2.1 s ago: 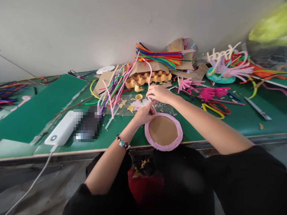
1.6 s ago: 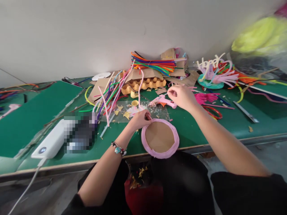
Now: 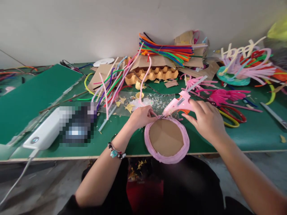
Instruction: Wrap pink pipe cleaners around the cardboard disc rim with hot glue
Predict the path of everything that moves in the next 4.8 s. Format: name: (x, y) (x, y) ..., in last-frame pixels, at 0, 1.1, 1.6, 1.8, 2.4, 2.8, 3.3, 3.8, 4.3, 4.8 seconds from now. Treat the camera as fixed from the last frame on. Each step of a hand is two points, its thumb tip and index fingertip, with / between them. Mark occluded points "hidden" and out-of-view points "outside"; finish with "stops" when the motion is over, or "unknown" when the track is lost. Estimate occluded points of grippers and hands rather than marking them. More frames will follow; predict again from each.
pink hot glue gun: (180, 104) (182, 103) (183, 103) (185, 103) (188, 104) (190, 105) (194, 107) (194, 108) (189, 106) (193, 108)
right hand: (183, 113)/(185, 100) (188, 112)/(186, 99) (191, 111)/(190, 99) (193, 111)/(192, 99) (198, 112)/(194, 100) (200, 111)/(198, 103) (208, 114)/(202, 106) (206, 118)/(201, 105) (201, 113)/(199, 104) (207, 115)/(204, 106)

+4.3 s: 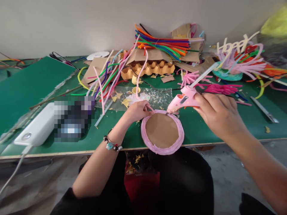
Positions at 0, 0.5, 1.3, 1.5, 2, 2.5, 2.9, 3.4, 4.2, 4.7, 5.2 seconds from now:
cardboard disc with pink rim: (162, 132) (162, 132) (162, 132) (162, 132) (162, 132) (162, 132) (162, 132) (162, 131) (162, 131) (161, 131) (157, 136)
pink hot glue gun: (185, 99) (188, 101) (195, 105) (193, 103) (192, 103) (196, 106) (194, 104) (196, 110) (190, 103) (196, 111) (191, 83)
left hand: (152, 113)/(149, 111) (152, 114)/(149, 111) (152, 114)/(149, 111) (151, 113)/(149, 111) (151, 114)/(148, 111) (151, 114)/(149, 111) (151, 114)/(149, 111) (151, 114)/(149, 111) (151, 114)/(149, 111) (151, 114)/(149, 111) (145, 115)/(145, 113)
right hand: (196, 106)/(194, 97) (201, 107)/(198, 99) (208, 113)/(206, 104) (206, 110)/(203, 102) (205, 109)/(201, 100) (210, 116)/(206, 105) (209, 112)/(203, 102) (213, 119)/(204, 108) (203, 112)/(199, 100) (211, 123)/(208, 110) (189, 96)/(196, 85)

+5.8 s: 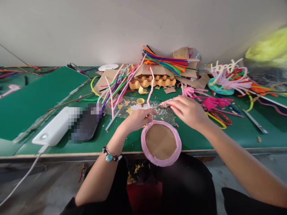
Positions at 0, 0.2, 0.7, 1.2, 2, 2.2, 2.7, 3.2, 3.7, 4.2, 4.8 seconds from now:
long pink pipe cleaner: (149, 97) (146, 95) (147, 95) (172, 92) (187, 111) (188, 111) (190, 110) (190, 111) (190, 110) (190, 110) (192, 111)
left hand: (148, 118)/(157, 117) (147, 119)/(152, 117) (143, 115)/(145, 118) (142, 113)/(142, 119) (147, 125)/(152, 128) (150, 125)/(150, 127) (151, 124)/(152, 125) (149, 124)/(150, 125) (154, 125)/(150, 126) (152, 125)/(150, 127) (157, 124)/(152, 127)
right hand: (172, 106)/(166, 104) (158, 110)/(149, 108) (155, 105)/(146, 109) (163, 111)/(162, 115) (166, 124)/(160, 125) (166, 124)/(161, 126) (166, 125)/(159, 127) (166, 126)/(160, 127) (167, 125)/(160, 129) (168, 124)/(161, 126) (171, 125)/(163, 127)

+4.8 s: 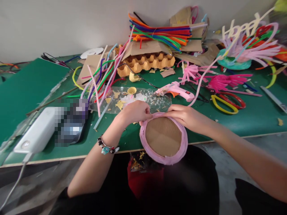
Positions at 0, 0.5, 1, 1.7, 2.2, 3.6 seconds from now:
long pink pipe cleaner: (196, 97) (196, 98) (197, 98) (198, 97) (207, 103) (198, 98)
left hand: (152, 117)/(147, 120) (158, 115)/(157, 117) (157, 115)/(156, 117) (157, 116)/(155, 118) (153, 116)/(154, 119) (153, 116)/(155, 117)
right hand: (169, 117)/(161, 119) (168, 116)/(162, 122) (168, 117)/(159, 119) (169, 116)/(163, 119) (174, 119)/(167, 120) (165, 116)/(162, 119)

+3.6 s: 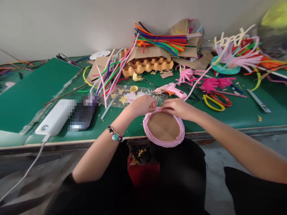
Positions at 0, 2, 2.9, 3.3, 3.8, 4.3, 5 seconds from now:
long pink pipe cleaner: (189, 95) (193, 99) (193, 98) (193, 99) (197, 100) (197, 103) (198, 105)
left hand: (152, 109)/(153, 111) (157, 109)/(156, 111) (159, 111)/(159, 111) (160, 111)/(160, 110) (159, 111)/(158, 111) stops
right hand: (162, 110)/(160, 113) (167, 112)/(162, 114) (167, 112)/(163, 114) (167, 112)/(163, 114) (172, 113)/(169, 114) (172, 116)/(168, 118) (173, 117)/(167, 118)

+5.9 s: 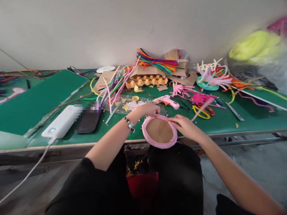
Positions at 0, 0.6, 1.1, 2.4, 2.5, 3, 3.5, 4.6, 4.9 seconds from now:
cardboard disc with pink rim: (160, 131) (145, 132) stops
long pink pipe cleaner: (196, 116) (191, 127) (187, 108) (126, 83) (137, 79) (131, 77) (123, 82) (130, 81) (132, 79)
pink hot glue gun: (166, 100) (166, 100) (166, 100) (166, 100) (166, 100) (166, 100) (166, 100) (164, 99) (168, 92)
left hand: (156, 117)/(157, 116) (139, 117)/(140, 117) (143, 117)/(143, 117) (143, 117)/(141, 115) (143, 117)/(141, 114) (142, 117)/(142, 116) (143, 118)/(142, 117) stops
right hand: (170, 122)/(163, 120) (157, 121)/(146, 121) (157, 117)/(148, 121) (140, 112)/(141, 113) (141, 112)/(141, 114) (142, 111)/(136, 114) (148, 107)/(138, 111) (160, 105)/(165, 100) (166, 100)/(170, 99)

